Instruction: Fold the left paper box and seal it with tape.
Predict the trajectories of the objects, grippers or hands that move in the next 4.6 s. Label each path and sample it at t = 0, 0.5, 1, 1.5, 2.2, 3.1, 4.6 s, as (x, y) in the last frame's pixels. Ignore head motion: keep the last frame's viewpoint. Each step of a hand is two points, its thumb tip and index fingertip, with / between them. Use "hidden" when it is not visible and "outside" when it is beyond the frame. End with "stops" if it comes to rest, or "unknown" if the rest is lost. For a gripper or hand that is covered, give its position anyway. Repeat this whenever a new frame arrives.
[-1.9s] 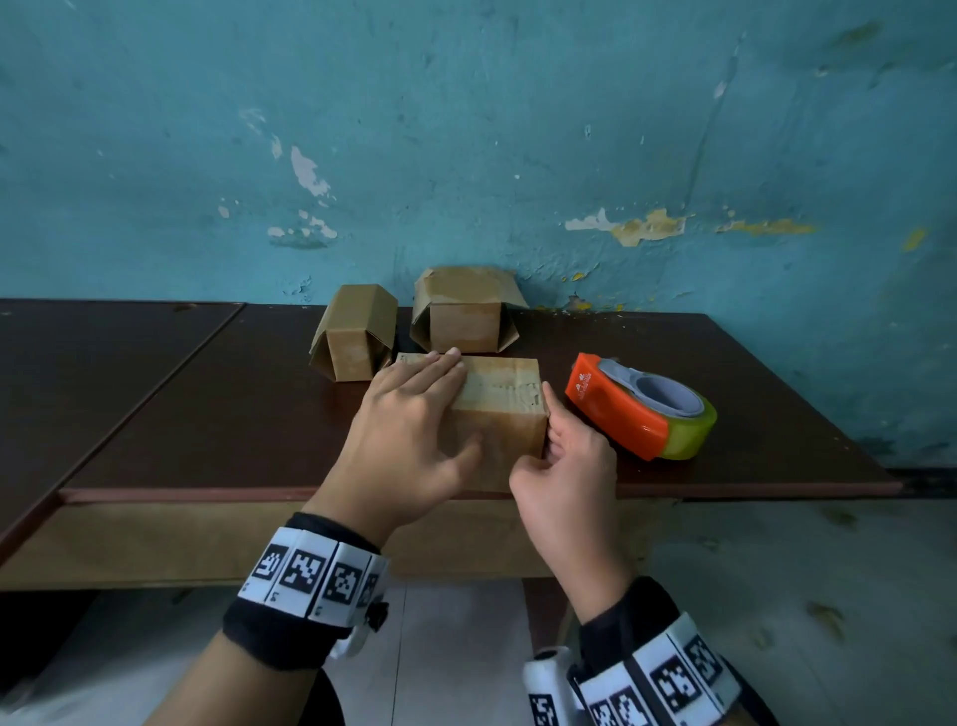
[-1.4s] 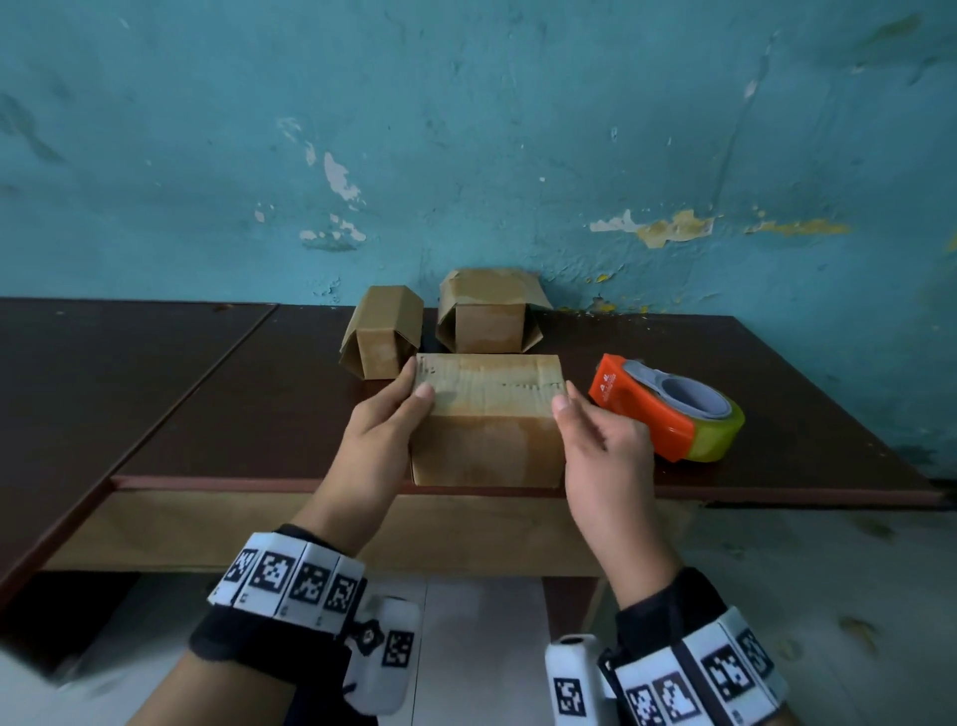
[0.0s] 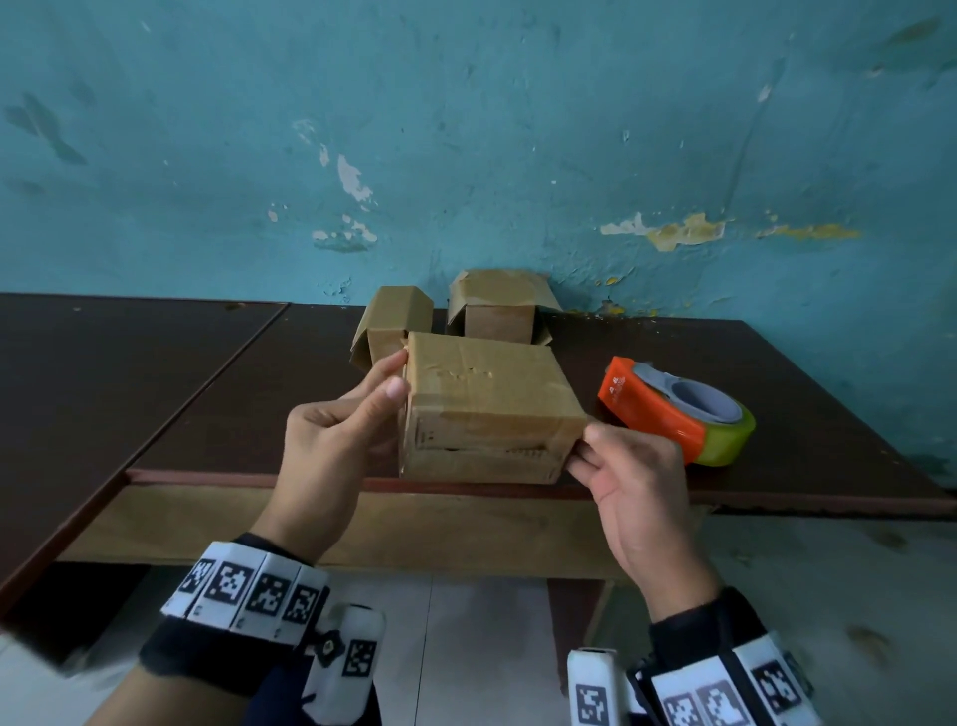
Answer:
brown cardboard box with folded flaps: (487, 410) (507, 416) (507, 417) (511, 418) (512, 416) (528, 432) (534, 436)
orange tape dispenser with tape roll: (676, 412) (676, 412) (676, 412) (676, 412) (651, 362) (550, 331) (533, 337)
left hand: (402, 392)/(422, 403) (425, 451)/(418, 345) (494, 422)/(480, 341) (494, 424)/(483, 376) (496, 434)/(486, 373) (503, 434)/(497, 383) (505, 436)/(497, 381)
right hand: (575, 428)/(560, 445) (555, 450)/(580, 402) (536, 441)/(561, 382) (620, 411)/(633, 378) (681, 324)/(687, 387) (569, 258)/(573, 290) (566, 327)/(518, 266)

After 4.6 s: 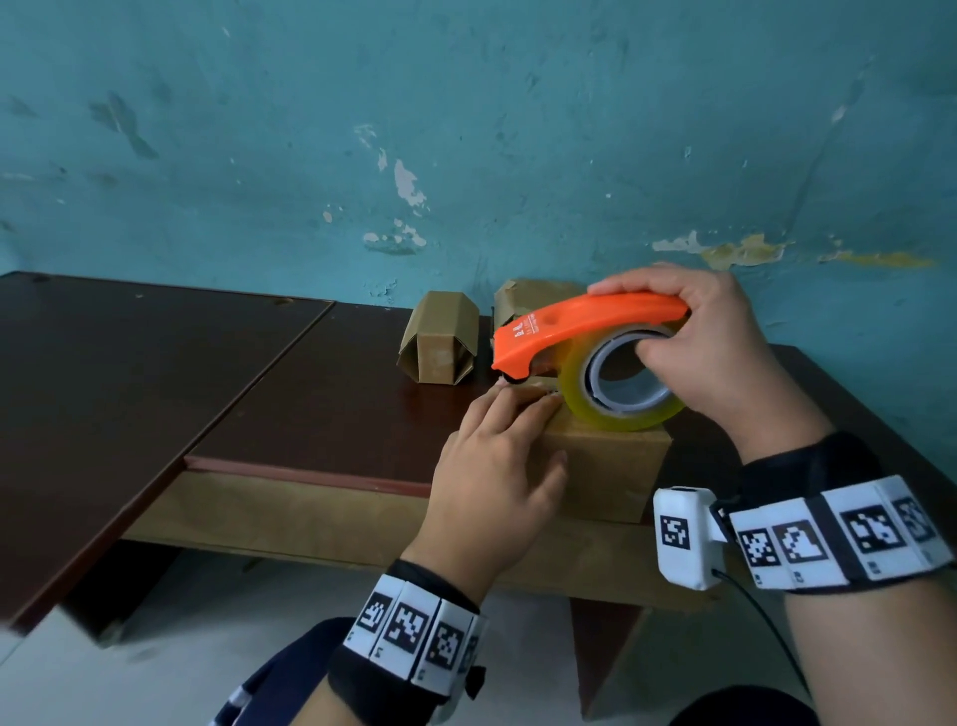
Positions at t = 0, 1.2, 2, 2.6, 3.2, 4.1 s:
brown cardboard box with folded flaps: (591, 455) (582, 457) (589, 456) (581, 456) (567, 452) (564, 455)
orange tape dispenser with tape roll: (606, 356) (597, 371) (614, 371) (611, 366) (595, 371) (567, 372)
left hand: (563, 453)/(553, 396) (562, 462)/(558, 401) (562, 465)/(558, 391) (530, 434)/(553, 403) (482, 393)/(500, 409) (483, 406)/(507, 428)
right hand: (632, 347)/(592, 284) (519, 330)/(585, 344) (536, 331)/(589, 347) (538, 330)/(584, 338) (527, 331)/(571, 341) (511, 334)/(560, 337)

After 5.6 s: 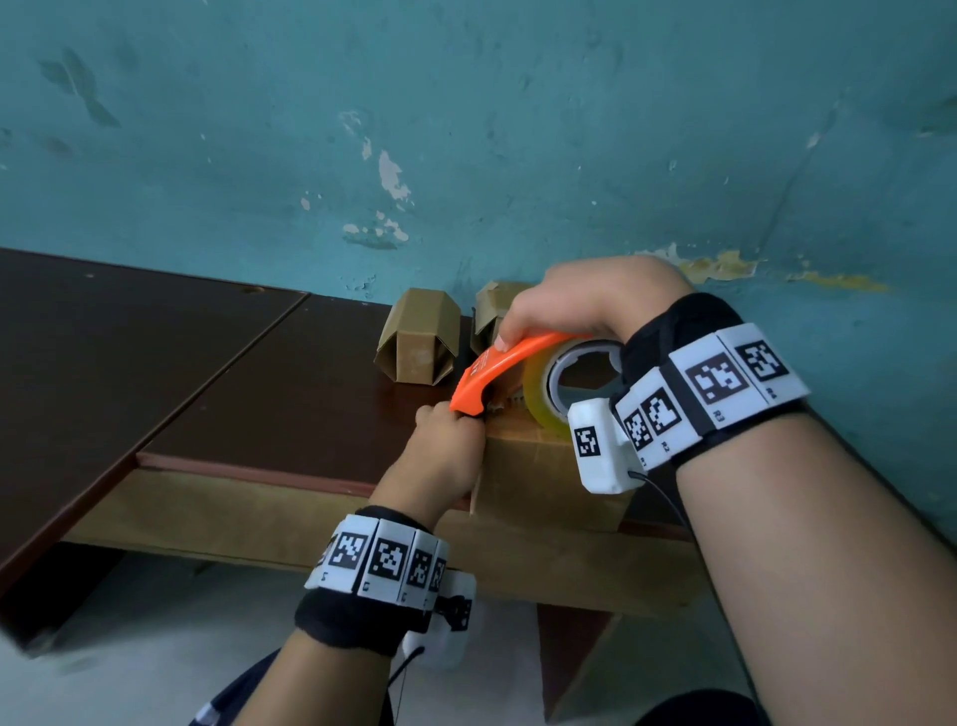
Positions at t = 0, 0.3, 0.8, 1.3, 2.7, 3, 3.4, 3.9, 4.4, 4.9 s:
brown cardboard box with folded flaps: (547, 464) (548, 462) (548, 465) (557, 458) (558, 457) (558, 456) (559, 457) (559, 458) (564, 458) (569, 459)
orange tape dispenser with tape roll: (553, 383) (554, 382) (554, 383) (572, 378) (612, 374) (618, 378) (624, 380) (619, 382) (628, 380) (654, 386)
left hand: (478, 419)/(483, 436) (476, 401)/(488, 402) (523, 449)/(517, 406) (536, 440)/(516, 425) (530, 451)/(511, 451) (530, 451)/(521, 444) (530, 453)/(521, 446) (524, 455)/(512, 416) (528, 457)/(515, 424) (525, 462)/(515, 423)
right hand: (495, 342)/(541, 353) (497, 341)/(541, 360) (495, 340)/(539, 351) (500, 345)/(554, 339) (532, 342)/(593, 346) (543, 341)/(605, 352) (547, 345)/(609, 357) (542, 347)/(598, 359) (558, 348)/(620, 360) (576, 342)/(650, 366)

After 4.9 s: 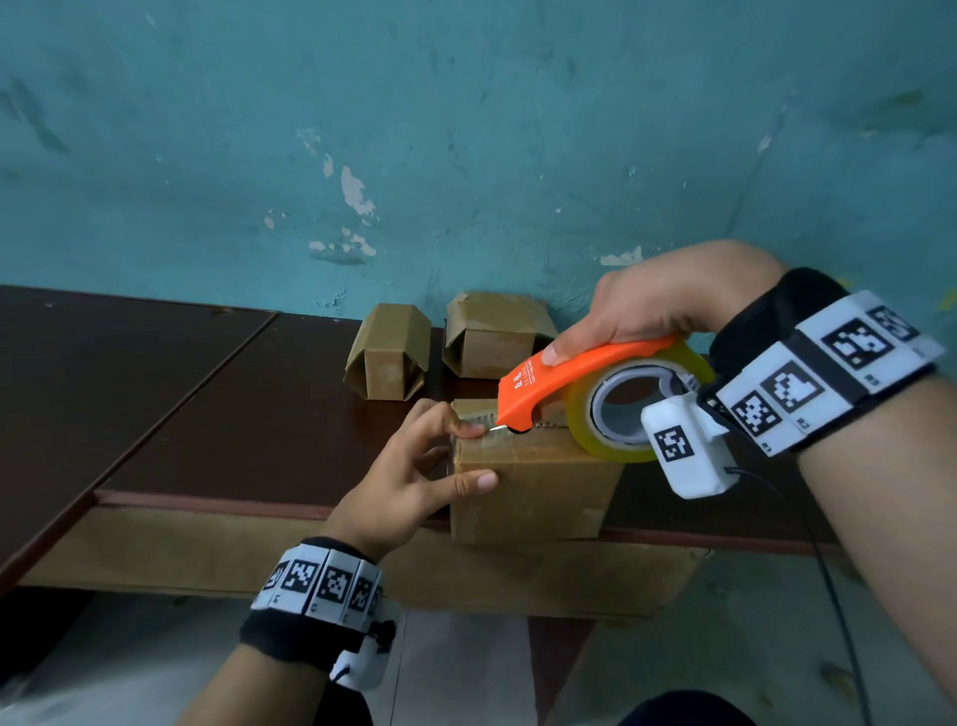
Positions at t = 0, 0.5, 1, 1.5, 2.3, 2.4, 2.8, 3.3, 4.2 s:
brown cardboard box with folded flaps: (532, 473) (534, 473) (535, 474) (534, 474) (531, 472) (529, 472) (513, 474) (500, 472) (473, 460)
orange tape dispenser with tape roll: (612, 397) (627, 400) (626, 401) (654, 414) (667, 430) (662, 431) (651, 439) (659, 441) (627, 455)
left hand: (489, 479)/(477, 441) (489, 477)/(476, 439) (488, 477)/(476, 441) (489, 476)/(475, 444) (484, 475)/(460, 442) (481, 477)/(457, 442) (457, 482)/(442, 445) (443, 485)/(436, 447) (459, 495)/(423, 390)
right hand: (533, 356)/(608, 376) (551, 354)/(624, 376) (551, 358)/(618, 370) (590, 368)/(650, 392) (613, 373)/(666, 408) (612, 374)/(659, 411) (609, 382)/(646, 428) (619, 383)/(654, 424) (594, 395)/(615, 452)

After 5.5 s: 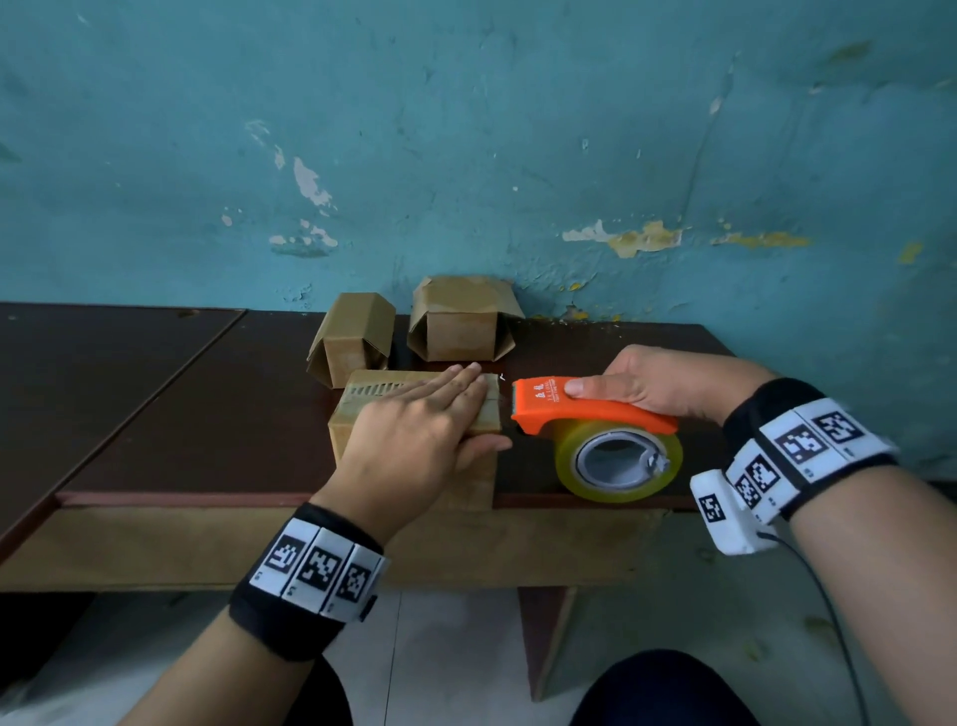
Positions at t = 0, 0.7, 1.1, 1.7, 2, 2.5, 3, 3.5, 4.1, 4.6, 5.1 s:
orange tape dispenser with tape roll: (603, 434) (604, 437) (610, 435) (595, 429) (590, 408) (591, 430) (589, 414) (581, 414) (591, 422) stops
left hand: (502, 436)/(474, 384) (499, 440)/(477, 383) (500, 441)/(478, 385) (497, 460)/(484, 377) (512, 466)/(484, 380) (505, 464)/(487, 373) (493, 468)/(488, 374) (504, 452)/(484, 363) (403, 387)/(417, 371) (355, 392)/(384, 401) (357, 396)/(370, 411)
right hand: (562, 380)/(601, 426) (567, 381)/(603, 432) (578, 380)/(608, 432) (522, 386)/(601, 407) (502, 376)/(568, 355) (524, 381)/(586, 372) (546, 395)/(608, 415) (552, 409)/(597, 398) (449, 451)/(463, 380) (442, 420)/(472, 374) (479, 392)/(455, 381)

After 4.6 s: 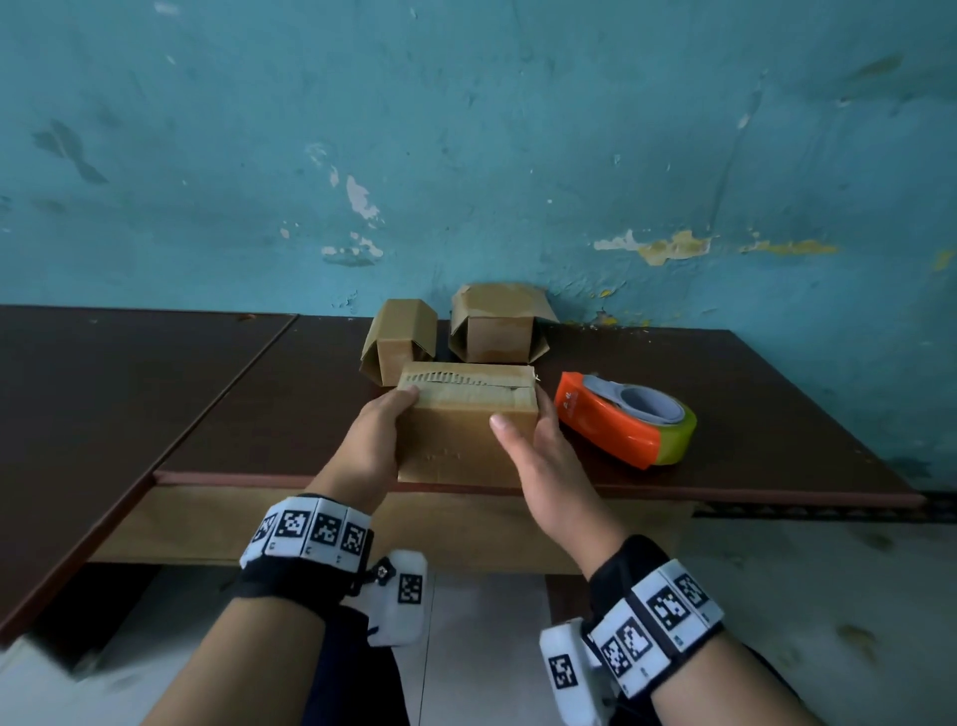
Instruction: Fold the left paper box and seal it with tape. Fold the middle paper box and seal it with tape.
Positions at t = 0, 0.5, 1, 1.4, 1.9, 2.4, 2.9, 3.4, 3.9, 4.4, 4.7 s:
brown cardboard box with folded flaps: (467, 422) (465, 422) (461, 419) (470, 421) (459, 421) (439, 396) (286, 389) (278, 378) (282, 372) (302, 355) (303, 355)
left hand: (413, 386)/(437, 395) (415, 389)/(426, 404) (414, 390)/(423, 399) (431, 462)/(421, 402) (450, 454)/(392, 404) (410, 413)/(426, 383) (253, 396)/(278, 391) (261, 407)/(271, 359) (279, 410)/(276, 346) (289, 394)/(294, 326) (286, 395)/(295, 326)
right hand: (495, 410)/(518, 370) (527, 386)/(503, 377) (525, 392)/(495, 387) (536, 384)/(501, 388) (508, 378)/(529, 376) (456, 395)/(466, 372) (317, 401)/(295, 391) (322, 385)/(323, 349) (323, 391)/(333, 356) (384, 381)/(388, 338) (372, 374)/(377, 325)

